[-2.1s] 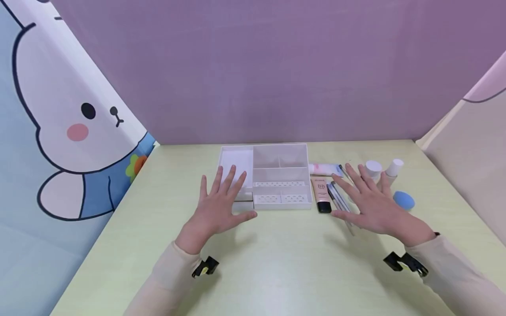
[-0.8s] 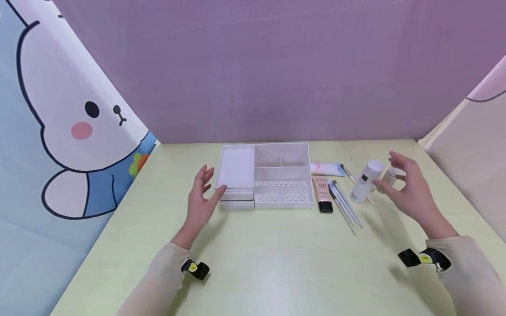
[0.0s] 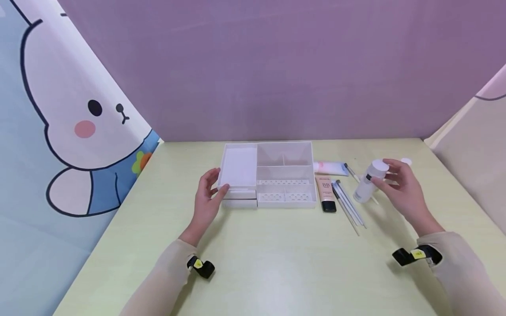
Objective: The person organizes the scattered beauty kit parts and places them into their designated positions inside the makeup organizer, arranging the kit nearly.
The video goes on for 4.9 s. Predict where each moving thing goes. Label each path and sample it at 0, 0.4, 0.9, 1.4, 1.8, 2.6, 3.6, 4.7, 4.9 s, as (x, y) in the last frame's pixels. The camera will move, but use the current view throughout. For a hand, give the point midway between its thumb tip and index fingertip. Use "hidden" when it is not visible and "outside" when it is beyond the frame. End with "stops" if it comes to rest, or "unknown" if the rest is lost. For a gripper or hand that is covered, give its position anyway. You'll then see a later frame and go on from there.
white bottle with black label: (370, 181) (370, 181) (371, 182) (371, 182) (375, 178) (363, 160) (327, 151) (296, 143) (291, 143)
right hand: (378, 170) (377, 171) (380, 171) (382, 169) (384, 164) (372, 146) (333, 136) (298, 128) (293, 128)

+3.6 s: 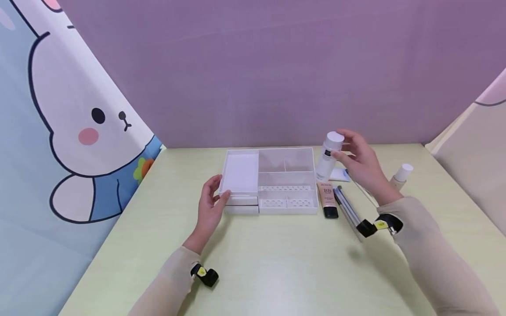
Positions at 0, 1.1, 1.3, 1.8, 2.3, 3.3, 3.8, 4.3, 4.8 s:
white bottle with black label: (329, 156) (297, 148) (292, 149) (280, 147) (271, 148) (266, 157) stops
right hand: (334, 141) (299, 133) (294, 134) (281, 133) (272, 137) (266, 151) (268, 148) (283, 141) (305, 139)

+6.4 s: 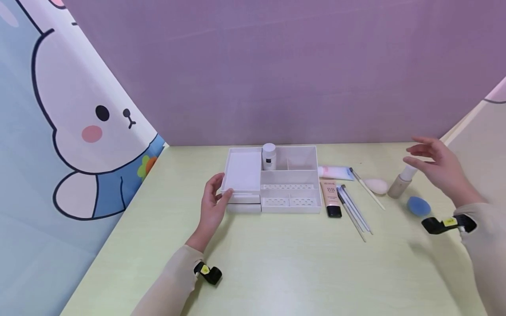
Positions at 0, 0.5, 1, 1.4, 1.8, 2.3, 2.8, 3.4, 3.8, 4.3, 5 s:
beige foundation bottle with white cap: (402, 181) (402, 181) (401, 179) (399, 180) (400, 180) (401, 179) (398, 170) (379, 163) (360, 160) (341, 159) (325, 151)
right hand: (408, 149) (414, 167) (408, 174) (408, 173) (408, 172) (409, 172) (406, 161) (384, 152) (366, 150) (347, 149) (329, 141)

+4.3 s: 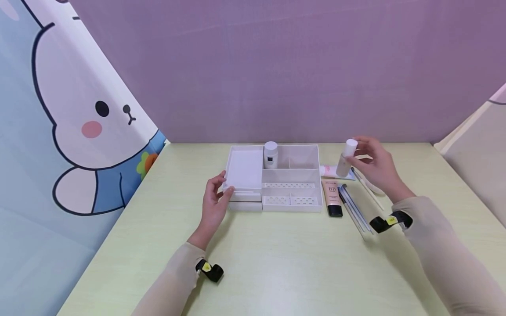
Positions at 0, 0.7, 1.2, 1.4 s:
beige foundation bottle with white cap: (346, 158) (329, 150) (308, 148) (301, 147)
right hand: (349, 149) (332, 140) (311, 138) (304, 138)

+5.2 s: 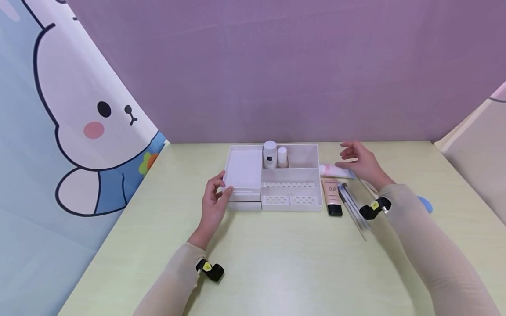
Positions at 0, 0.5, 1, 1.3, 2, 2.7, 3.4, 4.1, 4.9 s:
pink and blue tube: (335, 171) (334, 170) (333, 170) (333, 170) (334, 171) (335, 170) (337, 165) (341, 163) (328, 159)
right hand: (338, 154) (340, 166) (343, 170) (344, 170) (344, 173) (345, 170) (349, 157) (351, 145) (341, 139)

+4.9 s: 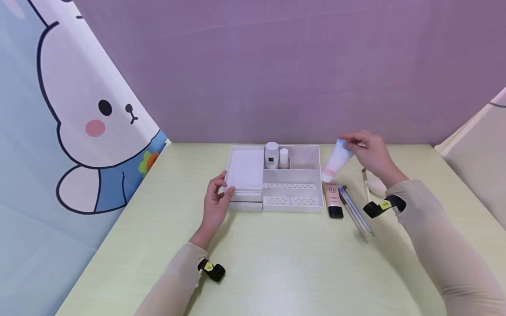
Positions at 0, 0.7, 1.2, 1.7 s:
pink and blue tube: (338, 161) (333, 156) (320, 152) (312, 149)
right hand: (343, 140) (334, 136) (322, 132) (313, 131)

